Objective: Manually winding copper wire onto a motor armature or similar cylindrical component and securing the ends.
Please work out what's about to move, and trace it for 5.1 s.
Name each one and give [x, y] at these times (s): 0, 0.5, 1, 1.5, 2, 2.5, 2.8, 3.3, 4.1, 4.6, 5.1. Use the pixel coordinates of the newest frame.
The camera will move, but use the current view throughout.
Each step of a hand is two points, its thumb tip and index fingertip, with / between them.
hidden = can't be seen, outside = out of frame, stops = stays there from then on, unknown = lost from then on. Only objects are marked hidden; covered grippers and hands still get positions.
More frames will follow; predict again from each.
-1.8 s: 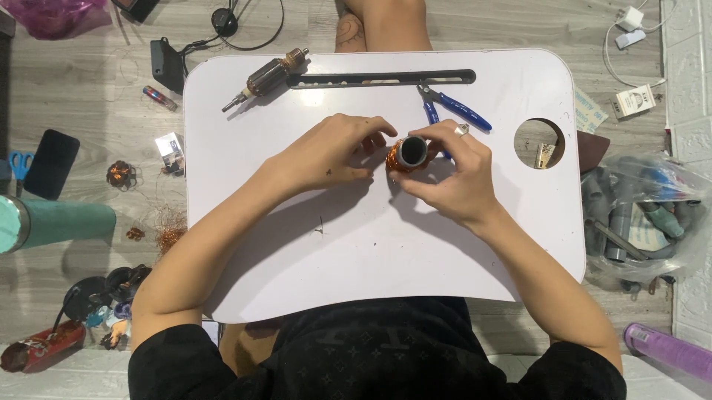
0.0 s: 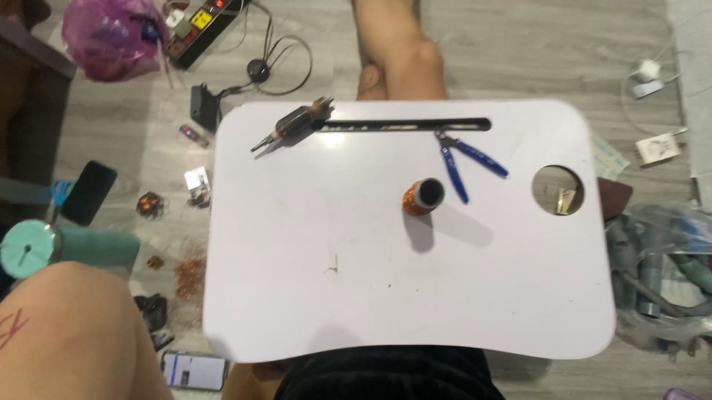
copper wire spool on gray tube: [423, 197] [423, 197] [423, 197] [418, 188] [420, 184] [418, 186] [417, 183] [415, 182] [395, 187] [396, 196] [397, 196]

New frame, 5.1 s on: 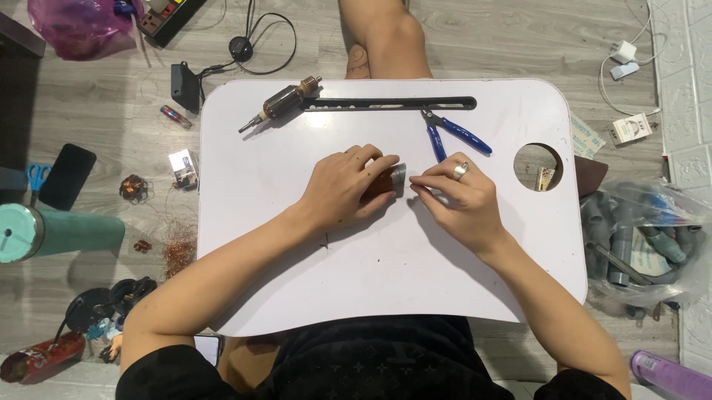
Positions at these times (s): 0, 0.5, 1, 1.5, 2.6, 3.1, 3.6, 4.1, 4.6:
left hand: [393, 191]/[393, 161] [393, 191]/[394, 164] [391, 194]/[393, 160] [392, 194]/[390, 167] [394, 193]/[388, 173] [393, 195]/[389, 179] stops
right hand: [417, 182]/[413, 181] [418, 183]/[418, 185] [420, 178]/[422, 182] [407, 187]/[414, 191] [399, 191]/[402, 190] [429, 175]/[407, 167] [416, 184]/[412, 183] [411, 188]/[409, 189] [453, 152]/[453, 152]

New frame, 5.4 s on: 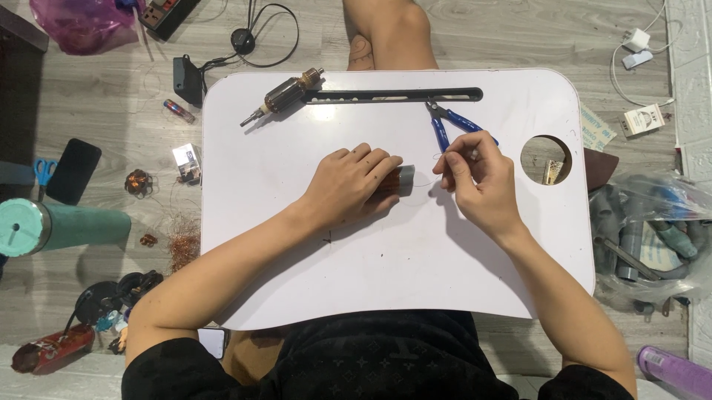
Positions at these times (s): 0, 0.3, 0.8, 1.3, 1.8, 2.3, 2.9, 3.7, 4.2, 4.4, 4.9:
motor armature: [285, 96] [285, 96] [287, 84] [356, 133] [386, 177] [392, 190] [392, 191] [388, 198] stops
left hand: [397, 195]/[397, 162] [380, 168]/[377, 128] [296, 98]/[284, 68] [367, 145]/[366, 111] [397, 190]/[395, 160] [403, 211]/[412, 167] [409, 206]/[412, 176] [411, 214]/[403, 192] [412, 220]/[406, 197] [409, 216]/[405, 195] [409, 214]/[402, 184]
right hand: [451, 153]/[447, 153] [448, 150]/[444, 134] [440, 150]/[437, 135] [437, 161]/[437, 151] [440, 155]/[446, 149] [428, 172]/[443, 155] [432, 168]/[450, 159] [425, 184]/[437, 198] [423, 188]/[431, 205] [423, 190]/[432, 205] [425, 181]/[426, 180]

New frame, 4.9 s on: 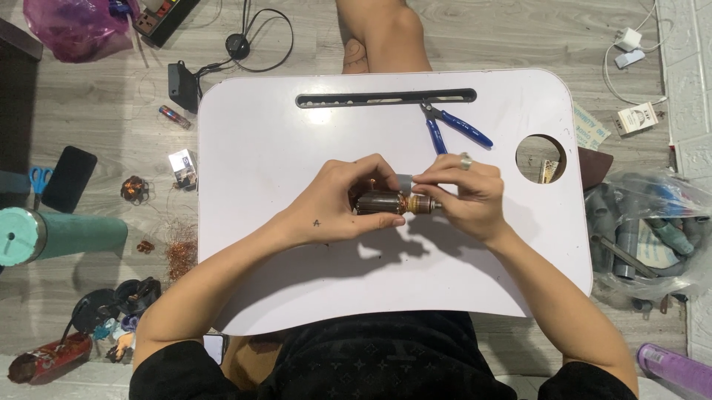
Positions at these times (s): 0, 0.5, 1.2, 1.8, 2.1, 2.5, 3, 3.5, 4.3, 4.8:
motor armature: [380, 202] [365, 175] [372, 183] [389, 185] stops
left hand: [401, 218]/[394, 189] [394, 187]/[375, 157] [401, 201]/[396, 167] [389, 186]/[402, 165] [392, 194]/[405, 162] [391, 192]/[404, 162] [382, 187]/[402, 163] [387, 192]/[401, 167] [399, 194]/[402, 163] [397, 192]/[401, 163]
right hand: [417, 185]/[418, 184] [399, 196]/[395, 194] [394, 204]/[397, 195] [394, 202]/[405, 195] [399, 194]/[408, 195] [400, 193]/[408, 193] [397, 195]/[406, 193] [400, 198]/[411, 189] [403, 193]/[409, 189] [407, 190]/[412, 185]

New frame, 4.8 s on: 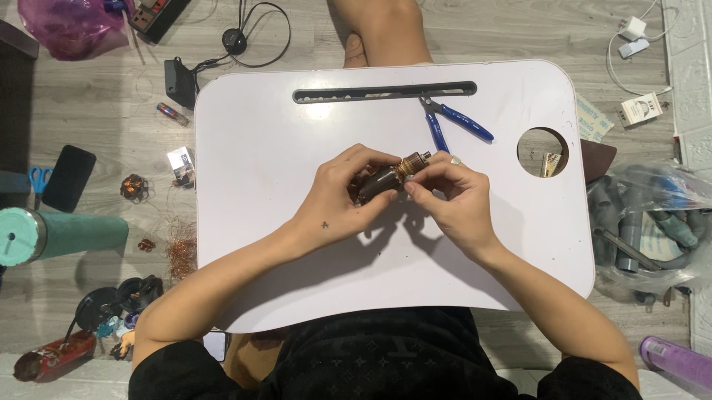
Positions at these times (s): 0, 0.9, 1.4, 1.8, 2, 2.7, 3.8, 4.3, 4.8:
motor armature: [382, 181] [369, 175] [367, 179] [373, 198] [380, 211] [368, 180] [374, 198] [375, 181] [377, 201]
left hand: [394, 190]/[397, 160] [391, 179]/[391, 174] [391, 182]/[378, 159] [392, 206]/[379, 186] [395, 216]/[388, 195] [391, 192]/[380, 169] [395, 207]/[392, 189] [387, 188]/[388, 168] [387, 203]/[394, 190]
right hand: [404, 188]/[409, 183] [404, 186]/[405, 181] [401, 201]/[401, 205] [407, 192]/[397, 200] [406, 195]/[403, 200] [398, 203]/[398, 203] [398, 192]/[398, 192] [408, 192]/[404, 196] [408, 186]/[406, 189]

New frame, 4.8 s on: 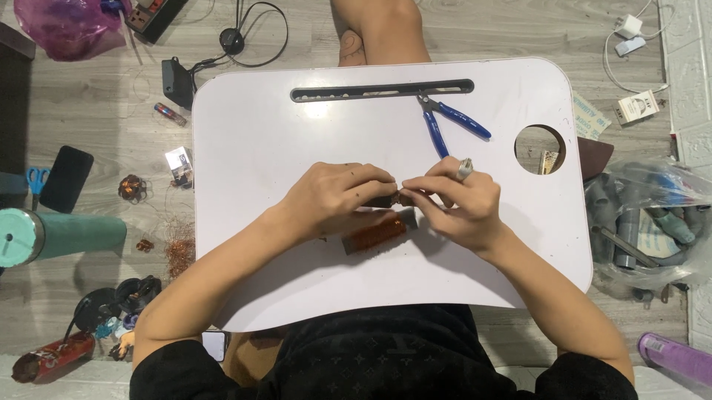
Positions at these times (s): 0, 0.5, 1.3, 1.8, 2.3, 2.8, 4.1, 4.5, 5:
motor armature: [376, 199] [370, 184] [373, 180] [379, 194] [363, 166] [362, 157] [377, 197] [368, 178] [373, 182]
left hand: [386, 201]/[393, 188] [386, 192]/[388, 174] [381, 178]/[386, 173] [385, 191]/[392, 187] [376, 169]/[383, 150] [370, 159]/[382, 144] [380, 189]/[382, 188] [384, 185]/[384, 168] [374, 178]/[377, 178]
right hand: [407, 184]/[405, 187] [402, 190]/[404, 191] [408, 180]/[405, 180] [406, 167]/[406, 166] [397, 180]/[397, 181] [398, 182]/[397, 182] [404, 181]/[401, 186] [402, 184]/[395, 187] [408, 177]/[401, 180]

